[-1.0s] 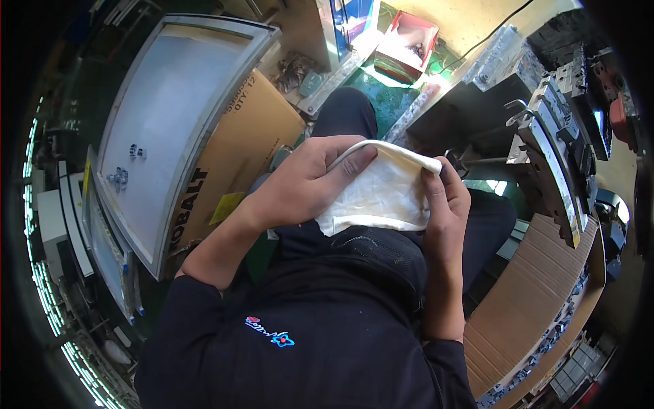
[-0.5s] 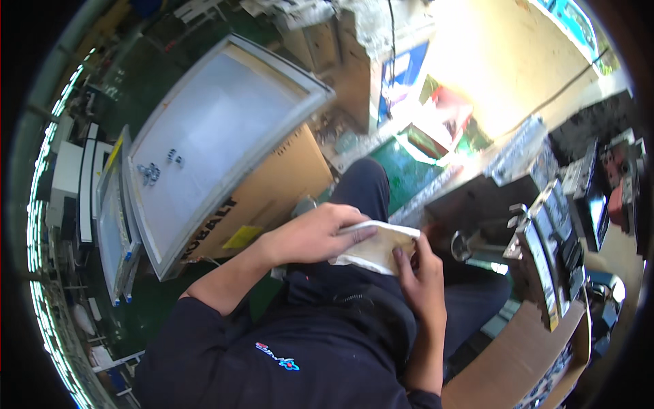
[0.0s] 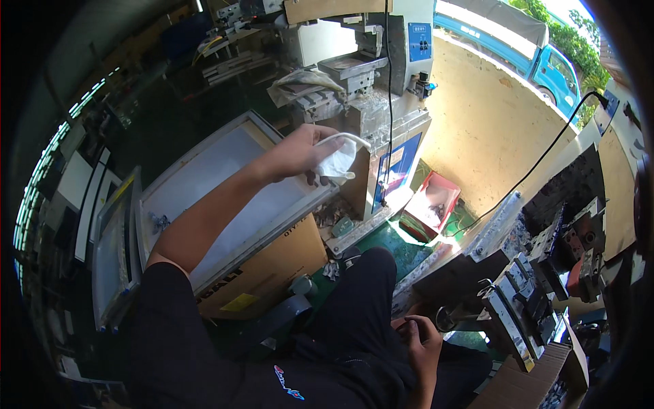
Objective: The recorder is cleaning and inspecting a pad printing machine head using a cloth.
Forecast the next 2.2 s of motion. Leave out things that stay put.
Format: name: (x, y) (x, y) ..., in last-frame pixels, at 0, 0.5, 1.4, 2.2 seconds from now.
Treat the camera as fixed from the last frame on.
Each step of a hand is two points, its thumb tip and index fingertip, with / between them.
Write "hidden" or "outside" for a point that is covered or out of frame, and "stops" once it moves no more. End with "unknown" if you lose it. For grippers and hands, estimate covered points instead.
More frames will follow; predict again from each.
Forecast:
white cloth: (336, 158) (360, 81) (378, 94) hidden
left hand: (344, 136)/(348, 145) (359, 73)/(362, 75) (378, 86)/(385, 82) (382, 95)/(390, 84)
right hand: (412, 324)/(408, 321) (418, 338)/(414, 335) (392, 339)/(392, 332) (399, 337)/(399, 332)

